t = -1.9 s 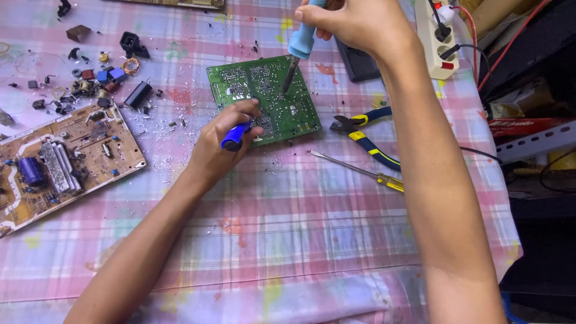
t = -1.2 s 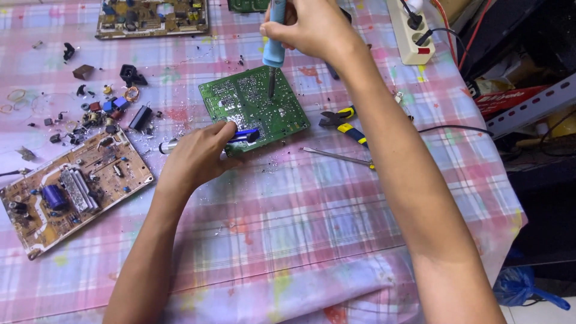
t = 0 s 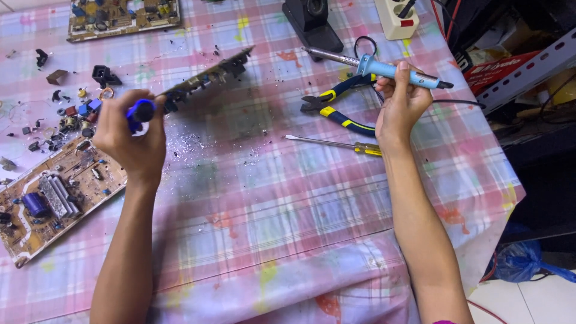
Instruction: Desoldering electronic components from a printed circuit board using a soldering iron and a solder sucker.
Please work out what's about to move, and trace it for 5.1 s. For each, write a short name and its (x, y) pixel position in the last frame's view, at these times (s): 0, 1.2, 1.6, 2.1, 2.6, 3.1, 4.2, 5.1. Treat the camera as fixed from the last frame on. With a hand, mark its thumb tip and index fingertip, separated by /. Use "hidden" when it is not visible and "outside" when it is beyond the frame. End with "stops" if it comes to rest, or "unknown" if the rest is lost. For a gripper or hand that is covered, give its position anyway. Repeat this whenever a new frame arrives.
green circuit board: (203, 81) (187, 79) (185, 80) (185, 80) (216, 75) stops
blue and silver solder sucker: (139, 115) (102, 117) (103, 118) (102, 119) (174, 128) (171, 122) (236, 143) (178, 125)
left hand: (163, 94)/(148, 95) (133, 88)/(108, 92) (131, 88)/(104, 92) (131, 88)/(106, 95) (192, 120)/(185, 102) (203, 130)/(198, 122) unknown
right hand: (405, 63)/(396, 67) (407, 67)/(396, 70) (407, 67)/(396, 72) (408, 67)/(396, 72) (409, 67)/(399, 72) (417, 67)/(406, 73) (416, 67)/(406, 69) (418, 67)/(409, 68)

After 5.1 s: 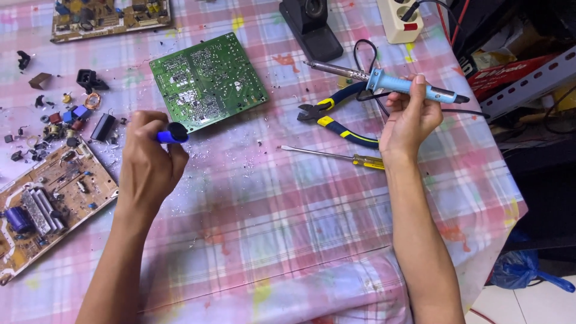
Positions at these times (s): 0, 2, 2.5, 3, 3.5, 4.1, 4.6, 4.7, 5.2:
green circuit board: (209, 83) (214, 70) (206, 88) (199, 89) stops
light blue soldering iron: (383, 81) (387, 80) (375, 87) (308, 95) (288, 98) (285, 101) (284, 102) (282, 104) (280, 106)
blue and silver solder sucker: (167, 137) (153, 81) (169, 140) (165, 144) (112, 123) (93, 122) (96, 127) (87, 132) (77, 142)
left hand: (181, 138)/(173, 130) (171, 115)/(176, 94) (189, 145)/(196, 140) (164, 132)/(170, 126) (122, 117)/(104, 106) (89, 121)/(70, 103) (52, 123)/(94, 118) (22, 135)/(91, 137) (16, 138)/(86, 151)
right hand: (421, 78)/(411, 77) (425, 77)/(417, 79) (407, 80)/(399, 82) (335, 81)/(330, 84) (313, 84)/(309, 91) (309, 87)/(306, 92) (308, 88)/(306, 91) (307, 90)/(305, 93) (304, 93)/(302, 95)

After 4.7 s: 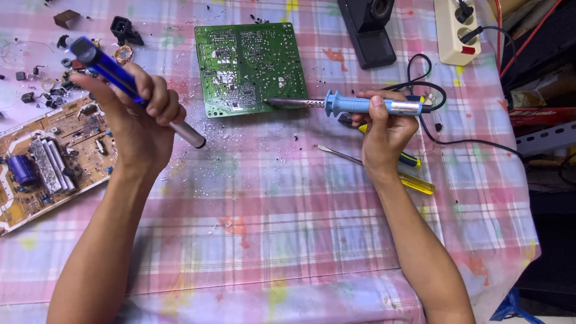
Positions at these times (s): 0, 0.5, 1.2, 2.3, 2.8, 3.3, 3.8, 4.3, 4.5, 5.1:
light blue soldering iron: (343, 104) (342, 107) (342, 106) (340, 105) (331, 102) (310, 75) (325, 76) (344, 96) (350, 96) (346, 102)
blue and silver solder sucker: (139, 92) (129, 103) (141, 94) (199, 103) (203, 106) (201, 103) (197, 101) stops
left hand: (83, 83)/(144, 100) (80, 87)/(138, 114) (171, 87)/(149, 75) (221, 112)/(198, 91) (223, 113)/(201, 95) (219, 113)/(203, 93) (216, 111)/(198, 91) (215, 105)/(192, 85) stops
right hand: (376, 96)/(369, 98) (376, 100)/(368, 100) (377, 98)/(369, 97) (377, 96)/(367, 97) (359, 91)/(355, 94) (321, 50)/(326, 61) (343, 56)/(344, 59) (371, 84)/(367, 88) (378, 86)/(374, 89) (376, 90)/(371, 92)

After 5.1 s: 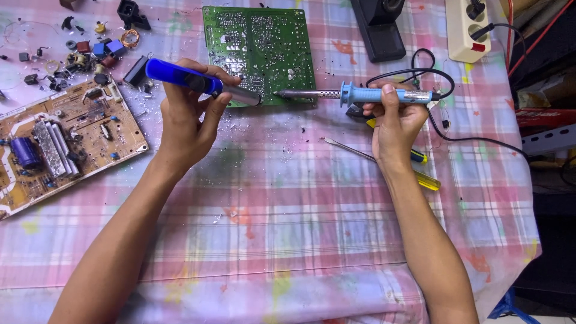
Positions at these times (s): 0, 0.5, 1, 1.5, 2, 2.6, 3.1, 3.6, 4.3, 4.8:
light blue soldering iron: (356, 95) (355, 95) (355, 94) (355, 94) (355, 94) (359, 97) (357, 102) (348, 134) (353, 143) (356, 139)
blue and silver solder sucker: (207, 84) (206, 83) (206, 85) (207, 85) (209, 85) (223, 101) (193, 93) (172, 78) (171, 79) (173, 72)
left hand: (227, 93)/(205, 72) (226, 92)/(203, 71) (227, 92)/(205, 71) (228, 93)/(206, 72) (228, 94)/(206, 73) (242, 105)/(220, 88) (217, 91)/(189, 79) (194, 78)/(169, 64) (191, 78)/(170, 68) (197, 72)/(176, 59)
right hand: (387, 83)/(381, 85) (386, 84)/(380, 86) (386, 83)/(379, 86) (387, 84)/(379, 86) (385, 84)/(379, 84) (386, 90)/(381, 88) (386, 98)/(381, 96) (369, 139)/(370, 130) (373, 157)/(375, 142) (368, 153)/(372, 141)

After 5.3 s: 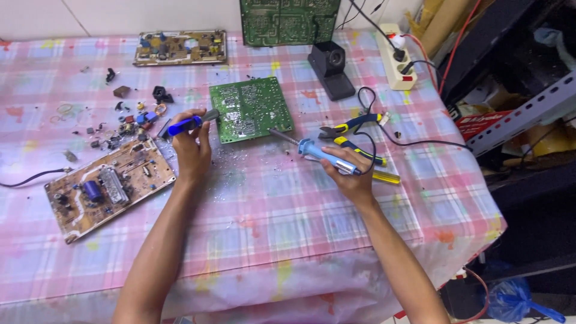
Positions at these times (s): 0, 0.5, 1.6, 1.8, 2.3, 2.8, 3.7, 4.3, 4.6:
light blue soldering iron: (312, 149) (307, 151) (301, 132) (307, 99) (322, 117) (307, 113) (288, 125) stops
blue and silver solder sucker: (193, 122) (198, 124) (200, 125) (193, 122) (179, 122) (188, 125) (188, 121) (198, 125) (199, 125)
left hand: (207, 122)/(193, 116) (212, 123)/(199, 118) (214, 125)/(204, 118) (207, 122)/(193, 115) (191, 119)/(173, 112) (201, 124)/(183, 117) (201, 121)/(186, 114) (208, 125)/(195, 117) (211, 125)/(198, 118)
right hand: (319, 158)/(321, 152) (314, 162)/(315, 153) (307, 137)/(312, 133) (314, 103)/(319, 101) (333, 109)/(335, 112) (313, 122)/(316, 118) (299, 130)/(299, 126) stops

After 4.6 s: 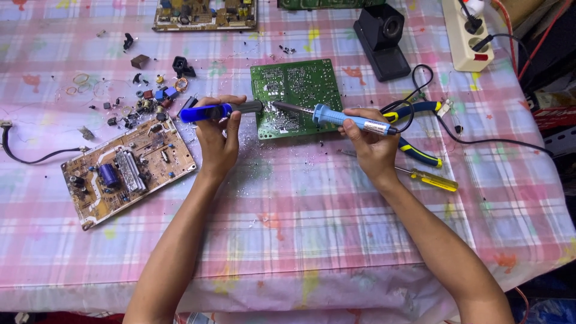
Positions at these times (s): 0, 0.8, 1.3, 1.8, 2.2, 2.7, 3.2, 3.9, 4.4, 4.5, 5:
light blue soldering iron: (328, 115) (332, 114) (343, 111) stops
right hand: (344, 120)/(344, 114) (348, 117)/(349, 111) (361, 112)/(361, 109) stops

